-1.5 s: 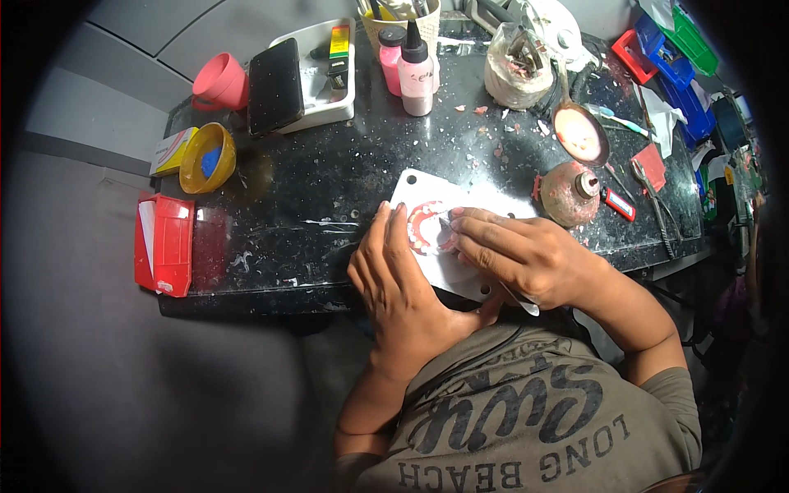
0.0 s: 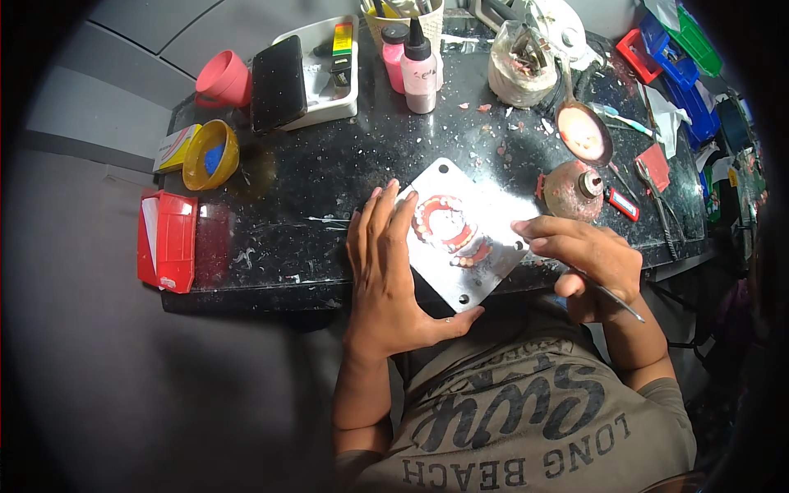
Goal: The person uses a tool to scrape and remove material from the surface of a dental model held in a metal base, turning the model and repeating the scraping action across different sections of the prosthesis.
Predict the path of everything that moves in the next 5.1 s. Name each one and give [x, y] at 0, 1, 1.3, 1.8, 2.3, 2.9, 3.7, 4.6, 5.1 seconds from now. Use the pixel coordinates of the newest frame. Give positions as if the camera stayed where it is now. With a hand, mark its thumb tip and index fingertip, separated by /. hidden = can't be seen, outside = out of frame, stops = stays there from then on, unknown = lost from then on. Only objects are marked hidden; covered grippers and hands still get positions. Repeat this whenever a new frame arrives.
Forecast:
thin metal scraping tool: [590, 282] [605, 297] [564, 271] [545, 276] [461, 235] [456, 224] [447, 224] [446, 225] [450, 239]
left hand: [470, 302]/[415, 190] [468, 302]/[402, 195] [473, 303]/[403, 199] [481, 299]/[403, 206] [471, 274]/[401, 187] [460, 245]/[393, 185] [483, 286]/[385, 190] [480, 292]/[394, 190] [488, 288]/[394, 191]
right hand: [540, 293]/[533, 239] [560, 322]/[537, 258] [534, 321]/[529, 245] [543, 290]/[533, 266] [483, 240]/[475, 223] [478, 233]/[482, 214] [471, 228]/[454, 203] [471, 237]/[461, 212] [478, 247]/[469, 227]

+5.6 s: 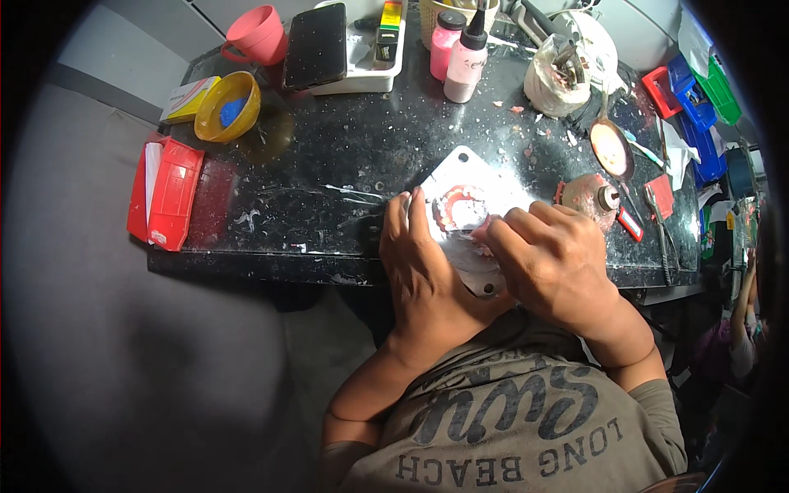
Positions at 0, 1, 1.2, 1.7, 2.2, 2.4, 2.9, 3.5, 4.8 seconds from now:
thin metal scraping tool: [469, 230] [469, 234] [464, 243] [470, 230] [491, 231] [496, 236] [484, 236] [468, 244] [477, 213]
left hand: [522, 279]/[418, 184] [517, 264]/[423, 189] [509, 256]/[419, 190] [515, 266]/[422, 189] [515, 265]/[416, 192] [518, 270]/[413, 192] [516, 280]/[416, 196] [503, 271]/[416, 202] [501, 278]/[426, 166]
right hand: [497, 260]/[496, 232] [494, 261]/[491, 236] [490, 275]/[488, 247] [496, 250]/[495, 230] [501, 242]/[521, 239] [501, 244]/[528, 248] [499, 257]/[509, 244] [486, 257]/[499, 244] [491, 236]/[492, 219]

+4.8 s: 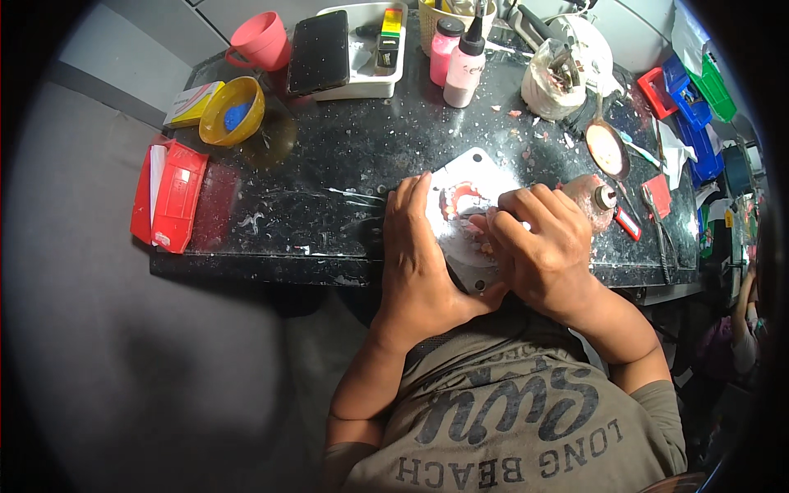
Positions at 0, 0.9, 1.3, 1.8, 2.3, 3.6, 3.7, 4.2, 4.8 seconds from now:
square metal flask with dental model: [469, 221] [466, 219] [466, 219] [466, 225] [478, 237] stops
thin metal scraping tool: [476, 214] [466, 220] [465, 214] [523, 242] [526, 249] [512, 242] stops
left hand: [500, 279]/[425, 170] [500, 277]/[422, 171] [498, 275]/[423, 170] [491, 304]/[424, 246] [506, 293]/[460, 179] [478, 294]/[473, 165] [477, 294]/[474, 164] [484, 292]/[472, 159] [492, 295]/[475, 161]
right hand: [490, 237]/[491, 220] [496, 241]/[489, 218] [490, 238]/[487, 218] [531, 243]/[556, 253] [529, 255]/[553, 260] [527, 257]/[531, 247] [525, 256]/[529, 246] [538, 260]/[535, 242] [526, 243]/[545, 243]

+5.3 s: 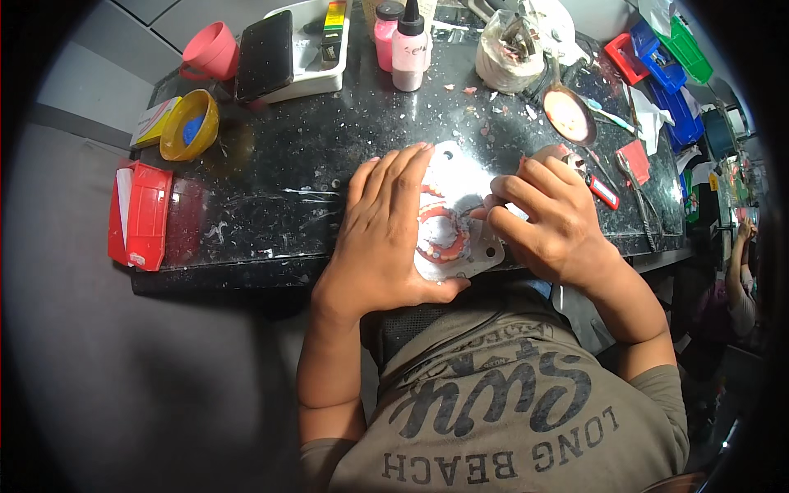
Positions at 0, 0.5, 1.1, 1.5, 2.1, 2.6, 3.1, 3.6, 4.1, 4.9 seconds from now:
square metal flask with dental model: [444, 218] [438, 221] [438, 220] [440, 219] [438, 220] [434, 219] [438, 210] [427, 208] stops
left hand: [449, 273]/[431, 142] [446, 278]/[434, 144] [444, 279]/[436, 145] [447, 280]/[435, 144] [443, 279]/[439, 144] [438, 282]/[440, 151] [453, 262]/[432, 148] [433, 259]/[407, 147] [433, 260]/[405, 150] [434, 254]/[387, 137]
right hand: [498, 231]/[492, 206] [495, 228]/[496, 213] [490, 224]/[503, 218] [482, 224]/[494, 220] [480, 216]/[499, 216] [480, 214]/[504, 219] [487, 216]/[512, 215] [477, 213]/[506, 212] [475, 211]/[509, 211] [482, 222]/[493, 216]

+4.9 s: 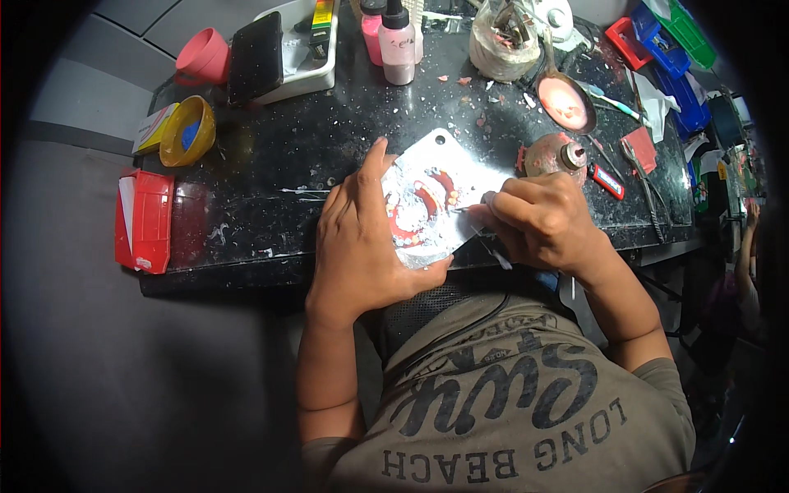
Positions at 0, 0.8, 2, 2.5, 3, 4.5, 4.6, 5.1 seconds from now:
thin metal scraping tool: [471, 206] [467, 211] [466, 212] [476, 213] [489, 196] [434, 205] [433, 202] [440, 221]
left hand: [434, 249]/[380, 133] [433, 251]/[383, 134] [436, 249]/[376, 138] [435, 253]/[397, 147] [441, 257]/[411, 155] [464, 263]/[378, 180] [466, 263]/[380, 178] [472, 253]/[375, 189]
right hand: [481, 215]/[492, 208] [477, 219]/[496, 215] [471, 220]/[494, 216] [484, 218]/[511, 220] [492, 201]/[525, 204] [443, 209]/[465, 200] [445, 208]/[466, 198] [460, 225]/[474, 221]

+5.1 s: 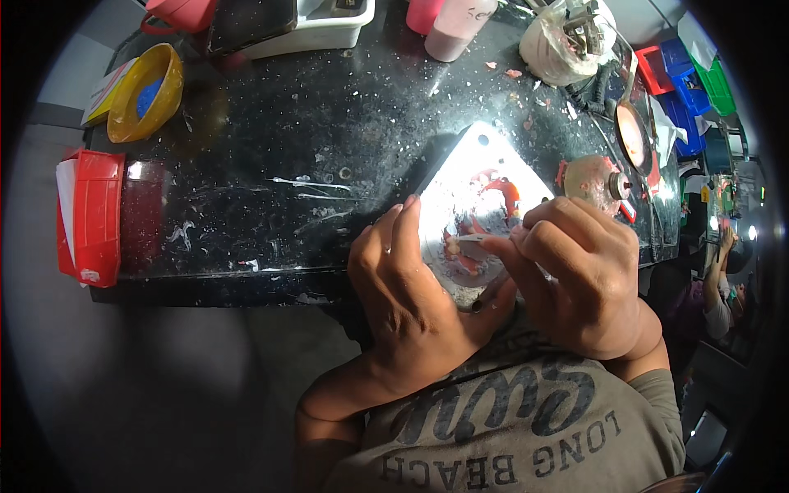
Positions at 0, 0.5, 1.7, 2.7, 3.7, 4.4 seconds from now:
thin metal scraping tool: [483, 238] [478, 231] [475, 230] [537, 249] [533, 223] [529, 217]
left hand: [506, 272]/[416, 192] [503, 274]/[419, 193] [504, 273]/[425, 198] [487, 263]/[444, 161] [523, 275]/[471, 146] [507, 259]/[478, 147]
right hand: [503, 245]/[528, 246] [495, 241]/[532, 246] [493, 236]/[529, 248] [541, 254]/[572, 242] [540, 229]/[564, 234] [531, 231]/[548, 234]

